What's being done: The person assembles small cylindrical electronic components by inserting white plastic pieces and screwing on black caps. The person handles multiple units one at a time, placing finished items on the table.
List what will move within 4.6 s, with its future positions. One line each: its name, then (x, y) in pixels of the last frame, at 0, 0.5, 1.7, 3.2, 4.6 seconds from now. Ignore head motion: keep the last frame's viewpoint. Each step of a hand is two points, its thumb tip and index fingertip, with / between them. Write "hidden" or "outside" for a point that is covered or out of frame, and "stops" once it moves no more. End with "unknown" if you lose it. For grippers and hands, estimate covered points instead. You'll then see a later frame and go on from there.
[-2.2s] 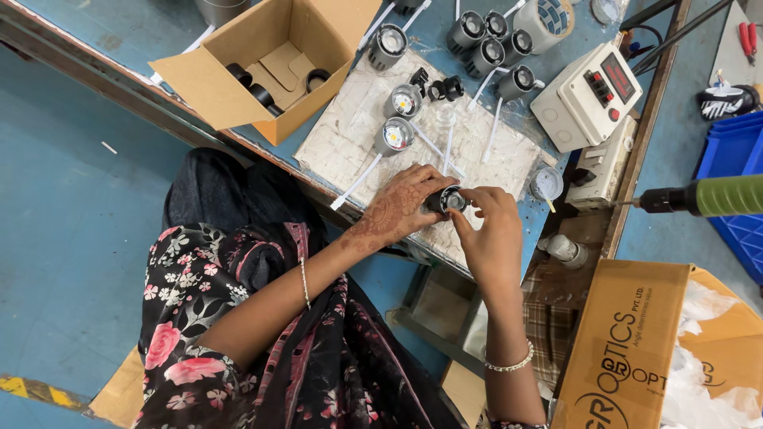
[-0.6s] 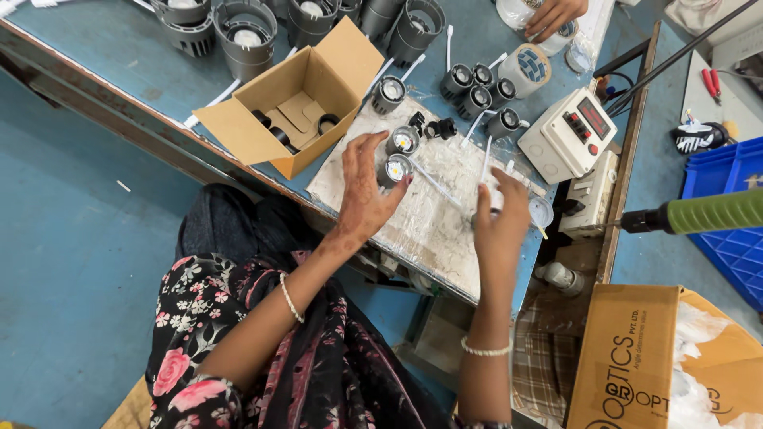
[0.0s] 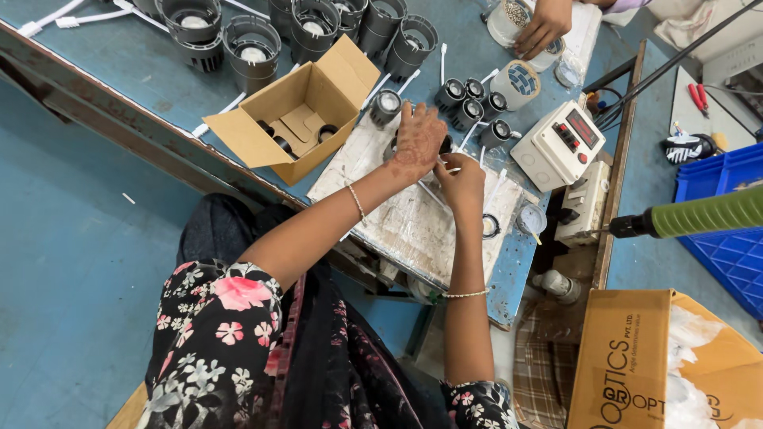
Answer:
grey cylindrical LED housing with white cable: (390, 178) (390, 178) (390, 178) (390, 178) (410, 219)
small black ring cap: (425, 165) (426, 187) (429, 244) (431, 242) (453, 233)
small clear plastic lens: hidden (449, 200) (431, 241) (432, 249) (449, 232)
left hand: (437, 135)/(436, 126) (429, 201)/(426, 175) (425, 258)/(426, 231) (422, 252)/(425, 230) (425, 240)/(413, 204)
right hand: (438, 164)/(444, 158) (452, 210)/(457, 187) (430, 261)/(438, 248) (435, 253)/(443, 238) (459, 247)/(458, 219)

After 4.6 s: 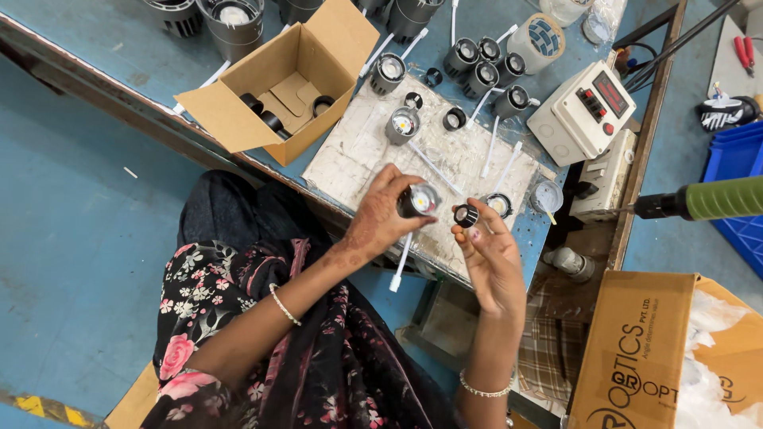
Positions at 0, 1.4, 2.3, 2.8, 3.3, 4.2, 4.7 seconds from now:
grey cylindrical LED housing with white cable: (418, 200) (418, 207) (417, 207) (417, 208) (375, 136) stops
small black ring cap: (465, 216) (427, 206) (425, 206) (425, 206) (378, 133) hidden hidden
small black ring cap: (412, 101) (412, 101) (412, 101) (412, 101) (412, 101) (427, 175) (435, 215)
small clear plastic lens: hidden hidden hidden hidden hidden (538, 226) (454, 220)
left hand: (435, 223)/(423, 183) (436, 228)/(422, 193) (435, 228)/(421, 192) (431, 227)/(423, 191) (390, 152)/(373, 114) (459, 107)/(463, 100) (426, 211)/(437, 196)
right hand: (471, 232)/(471, 200) (436, 217)/(429, 199) (434, 216)/(425, 202) (429, 213)/(431, 201) (433, 149)/(446, 132) (533, 233)/(545, 212) (453, 234)/(460, 213)

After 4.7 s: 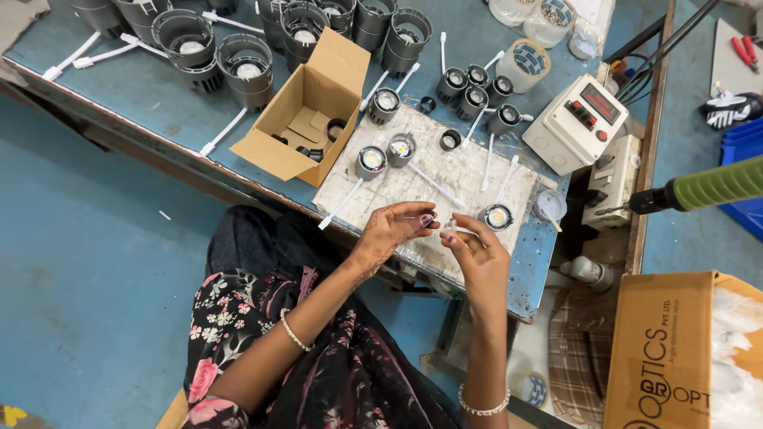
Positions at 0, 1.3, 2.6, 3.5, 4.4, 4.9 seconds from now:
small black ring cap: (427, 219) (421, 224) (443, 221) (430, 222) (423, 225) (422, 219)
small clear plastic lens: (449, 226) (436, 229) (420, 221) stops
left hand: (423, 220)/(433, 207) (420, 241)/(424, 215) (406, 234)/(411, 211) (412, 235)/(417, 217) (411, 229)/(417, 215) (416, 225)/(419, 209)
right hand: (450, 239)/(455, 220) (435, 241)/(444, 220) (417, 235)/(434, 210) (422, 236)/(431, 223) (418, 237)/(428, 222) (423, 230)/(425, 216)

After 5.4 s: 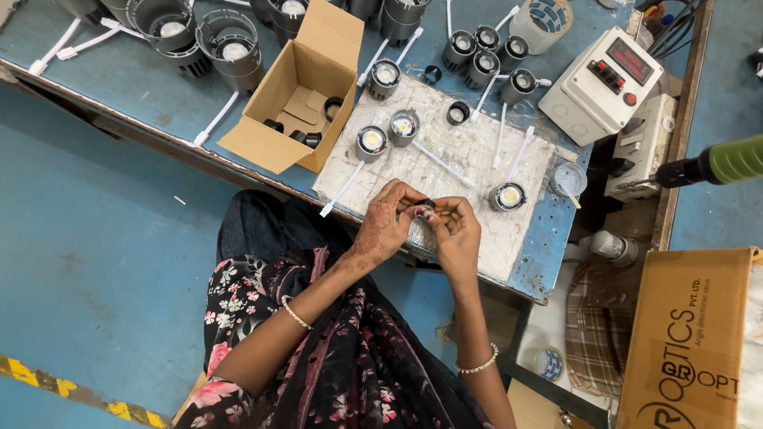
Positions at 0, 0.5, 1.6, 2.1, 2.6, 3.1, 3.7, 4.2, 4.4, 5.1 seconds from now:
grey cylindrical LED housing with white cable: (403, 127) (403, 127) (397, 189) (399, 194) (397, 192) (399, 192) (394, 197) (404, 196) (405, 202) (406, 203)
small black ring cap: (424, 207) (451, 204) (477, 213) (467, 215) hidden hidden hidden (476, 216) (476, 218) (413, 203)
left hand: (417, 207)/(421, 198) (416, 146)/(406, 103) (411, 210)/(405, 168) (408, 216)/(406, 171) (408, 213)/(405, 168) (410, 214)/(407, 170) (410, 220)/(405, 182) (419, 219)/(424, 176) (413, 219)/(421, 184) (410, 222)/(421, 187)
right hand: (430, 213)/(434, 203) (444, 210)/(454, 191) (475, 220)/(489, 205) (469, 218)/(484, 205) (453, 213)/(466, 199) (450, 213)/(460, 198) (438, 208)/(445, 196) (477, 217)/(494, 207) (466, 227)/(482, 211) (411, 212)/(421, 191)

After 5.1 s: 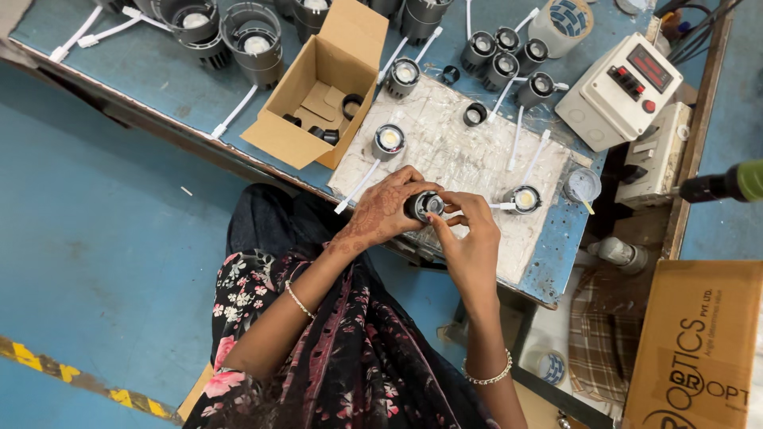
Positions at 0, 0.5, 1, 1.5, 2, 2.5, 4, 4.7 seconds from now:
grey cylindrical LED housing with white cable: (423, 206) (422, 207) (419, 208) (416, 208) (418, 207) (416, 205) (423, 193) (406, 188)
small black ring cap: (433, 206) (429, 206) (428, 208) (422, 208) (419, 205) (417, 204) (430, 196) (408, 187)
left hand: (426, 225)/(439, 190) (428, 223)/(438, 190) (426, 224)/(437, 189) (429, 223)/(436, 189) (426, 224)/(435, 187) (426, 222)/(435, 186) (435, 224)/(435, 183) (424, 206)/(419, 171)
right hand: (430, 216)/(441, 195) (435, 219)/(444, 197) (434, 222)/(442, 200) (428, 219)/(432, 201) (427, 216)/(428, 204) (423, 212)/(427, 200) (439, 218)/(448, 206) (438, 204)/(453, 193)

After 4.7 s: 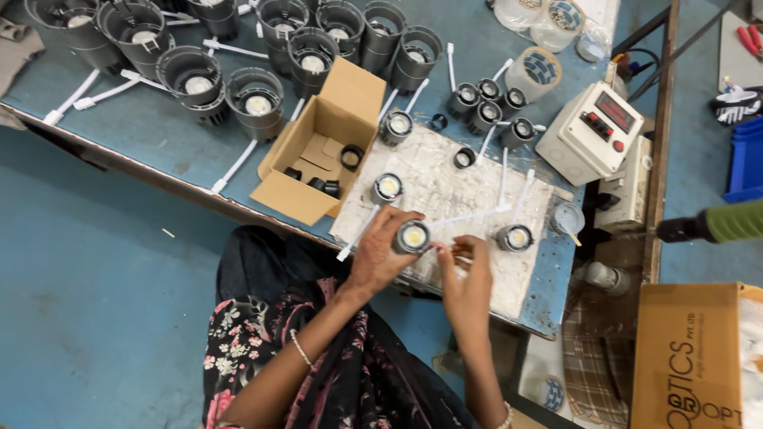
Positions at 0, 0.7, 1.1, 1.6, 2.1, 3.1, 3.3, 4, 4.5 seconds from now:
grey cylindrical LED housing with white cable: (411, 237) (420, 233) (419, 237) (432, 238) (426, 197) (411, 171) stops
small black ring cap: (414, 236) (417, 246) (417, 245) (431, 244) (425, 197) (412, 167) stops
small open cardboard box: (320, 148) (320, 148) (320, 148) (320, 148) (320, 148) (320, 148) (320, 148) (271, 153) (326, 141)
left hand: (427, 251)/(422, 218) (415, 249)/(428, 215) (415, 248)/(425, 220) (406, 233)/(401, 207) (398, 206)/(380, 174) (399, 211)/(377, 174) (397, 205)/(382, 171) (326, 197)/(293, 178) (363, 170)/(357, 161)
right hand: (441, 248)/(454, 237) (425, 255)/(435, 217) (427, 250)/(431, 227) (443, 246)/(450, 225) (431, 195)/(432, 186) (462, 190)/(450, 187) (451, 198)/(441, 195) (449, 199)/(441, 198) (443, 201)/(436, 200)

